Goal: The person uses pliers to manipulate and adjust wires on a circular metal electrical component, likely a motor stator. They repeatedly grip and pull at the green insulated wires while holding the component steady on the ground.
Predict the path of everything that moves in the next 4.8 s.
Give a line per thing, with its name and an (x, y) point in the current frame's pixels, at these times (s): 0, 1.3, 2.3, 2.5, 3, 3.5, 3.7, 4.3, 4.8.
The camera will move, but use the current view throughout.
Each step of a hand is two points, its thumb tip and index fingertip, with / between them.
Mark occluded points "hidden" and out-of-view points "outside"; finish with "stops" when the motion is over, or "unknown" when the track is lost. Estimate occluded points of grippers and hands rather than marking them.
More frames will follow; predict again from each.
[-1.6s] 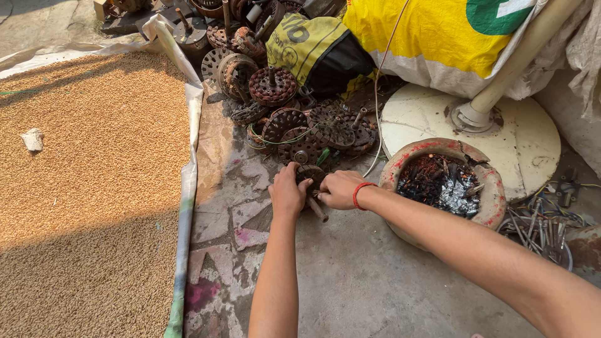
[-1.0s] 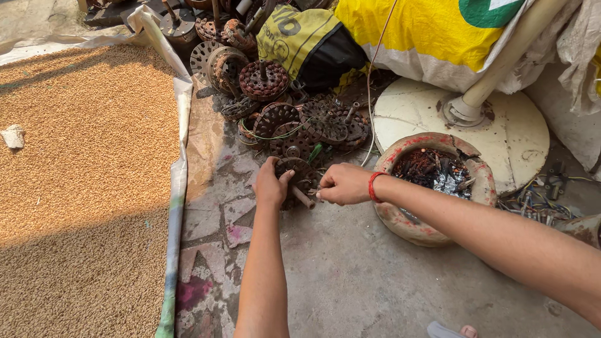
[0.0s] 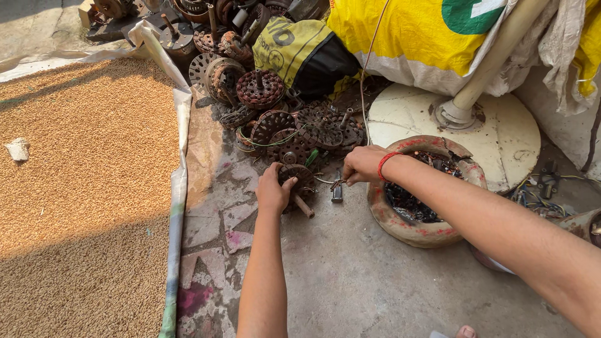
round metal motor stator with shaft: (296, 184) (301, 189) (300, 180) (296, 184) (287, 189) (283, 189) (281, 188) (279, 189) (275, 190)
left hand: (296, 180)/(280, 167) (295, 168)/(280, 159) (299, 186)/(289, 195) (294, 185)/(284, 191) (282, 181)/(272, 181) (282, 177)/(264, 178) (281, 180)/(261, 176) (276, 182)/(259, 184) (266, 185)/(245, 191)
right hand: (351, 183)/(346, 179) (300, 179)/(303, 170) (306, 190)/(316, 190) (303, 193)/(311, 197) (294, 188)/(302, 192) (286, 188)/(296, 190) (287, 187)/(283, 185) (290, 190)/(295, 189) (320, 190)/(329, 194)

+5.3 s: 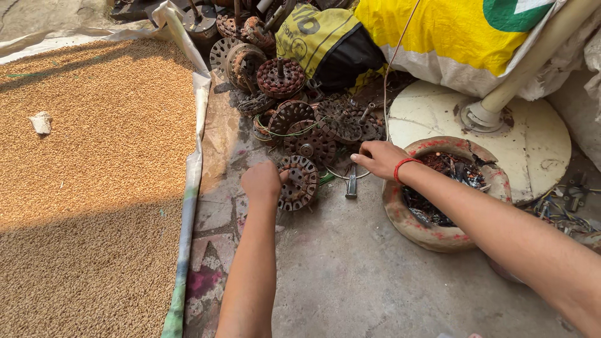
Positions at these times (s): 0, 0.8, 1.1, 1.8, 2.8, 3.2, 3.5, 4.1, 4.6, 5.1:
round metal motor stator with shaft: (295, 182) (308, 179) (306, 180) (305, 181) (297, 179) (307, 180) (309, 182) (304, 180) (297, 181) (307, 181)
left hand: (288, 175)/(268, 176) (303, 170)/(292, 171) (305, 175)/(287, 170) (303, 177)/(288, 175) (291, 176)/(269, 177) (302, 173)/(286, 173) (293, 167)/(291, 172) (301, 177)/(284, 178) (291, 175)/(267, 177) (301, 175)/(284, 173)
right hand: (353, 158)/(365, 161) (309, 179)/(319, 189) (312, 181)/(320, 188) (319, 187)/(327, 193) (369, 164)/(376, 175) (328, 168)/(339, 178) (307, 179)/(318, 194) (317, 186)/(323, 196) (349, 180)/(355, 189) (320, 183)/(333, 172)

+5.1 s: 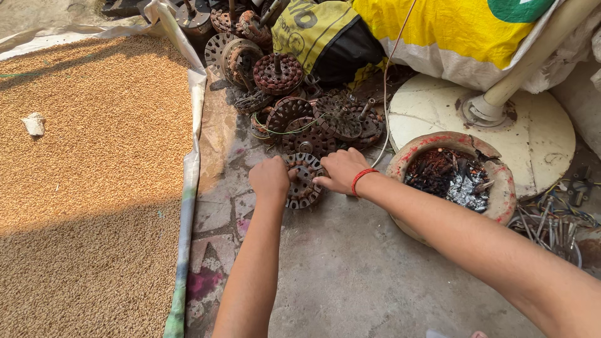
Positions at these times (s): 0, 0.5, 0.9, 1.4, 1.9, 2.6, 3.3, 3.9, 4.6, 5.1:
round metal motor stator with shaft: (301, 180) (309, 180) (308, 181) (306, 180) (299, 182) (288, 180) (288, 183) (275, 176) (276, 181) (283, 182)
left hand: (296, 174)/(278, 173) (297, 170)/(293, 172) (297, 172)/(292, 172) (302, 176)/(289, 172) (297, 179)/(280, 177) (282, 180)/(257, 179) (280, 179)/(257, 179) (266, 168)/(253, 174) (269, 175)/(258, 171) (274, 176)/(268, 176)
right hand: (315, 182)/(328, 171) (313, 186)/(325, 173) (316, 180)/(319, 182) (314, 184)/(323, 184) (309, 185)/(323, 178) (346, 178)/(363, 177) (352, 173)/(363, 164) (362, 180)/(366, 167) (355, 184)/(359, 173) (347, 184)/(351, 173)

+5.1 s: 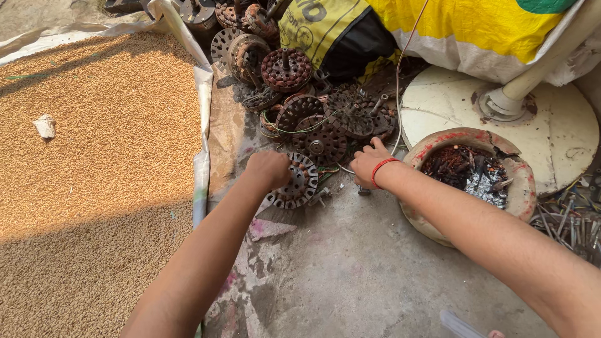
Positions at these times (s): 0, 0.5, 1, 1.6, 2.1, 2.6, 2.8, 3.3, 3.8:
round metal motor stator with shaft: (293, 179) (294, 181) (301, 178) (286, 183) (298, 178) (308, 180) (306, 181) (300, 181) (306, 195)
small flat metal cutting tool: (363, 190) (363, 190) (363, 190) (363, 190) (363, 190) (363, 178) (361, 178) (355, 172) (348, 166)
left hand: (284, 173)/(277, 173) (285, 169)/(287, 162) (307, 168)/(298, 157) (279, 178)/(272, 174) (288, 167)/(289, 161) (312, 174)/(305, 162) (306, 168)/(302, 163) (302, 173)/(294, 167) (310, 195)/(302, 198)
right hand: (358, 182)/(361, 170) (330, 206)/(326, 189) (333, 219)/(333, 201) (372, 190)/(372, 170) (369, 180)/(370, 166) (362, 199)/(361, 187) (364, 198)/(359, 186) (363, 165)/(364, 162) (355, 160)/(357, 161)

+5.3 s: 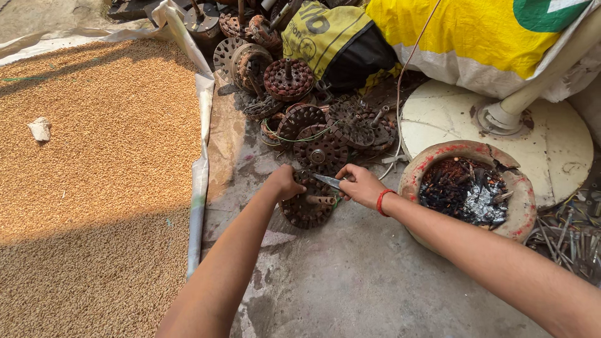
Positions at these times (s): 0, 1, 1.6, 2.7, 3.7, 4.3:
round metal motor stator with shaft: (307, 200) (313, 177) (307, 179) stops
small flat metal cutting tool: (330, 181) (341, 165) (332, 172) stops
left hand: (305, 190)/(292, 179) (318, 184)/(312, 162) (310, 183)/(303, 159) (309, 181)/(302, 158) (309, 182)/(301, 158) (319, 175)/(303, 157)
right hand: (340, 183)/(338, 181) (350, 168)/(349, 174) (339, 175)/(342, 174) (336, 172)/(340, 167) stops

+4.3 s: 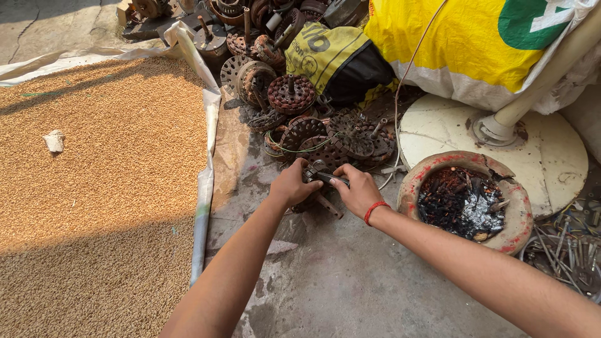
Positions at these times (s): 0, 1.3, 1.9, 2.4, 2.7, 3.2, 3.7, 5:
left hand: (319, 183)/(304, 166) (304, 163)/(296, 165) (319, 167)/(306, 171) (305, 186)/(299, 170) stops

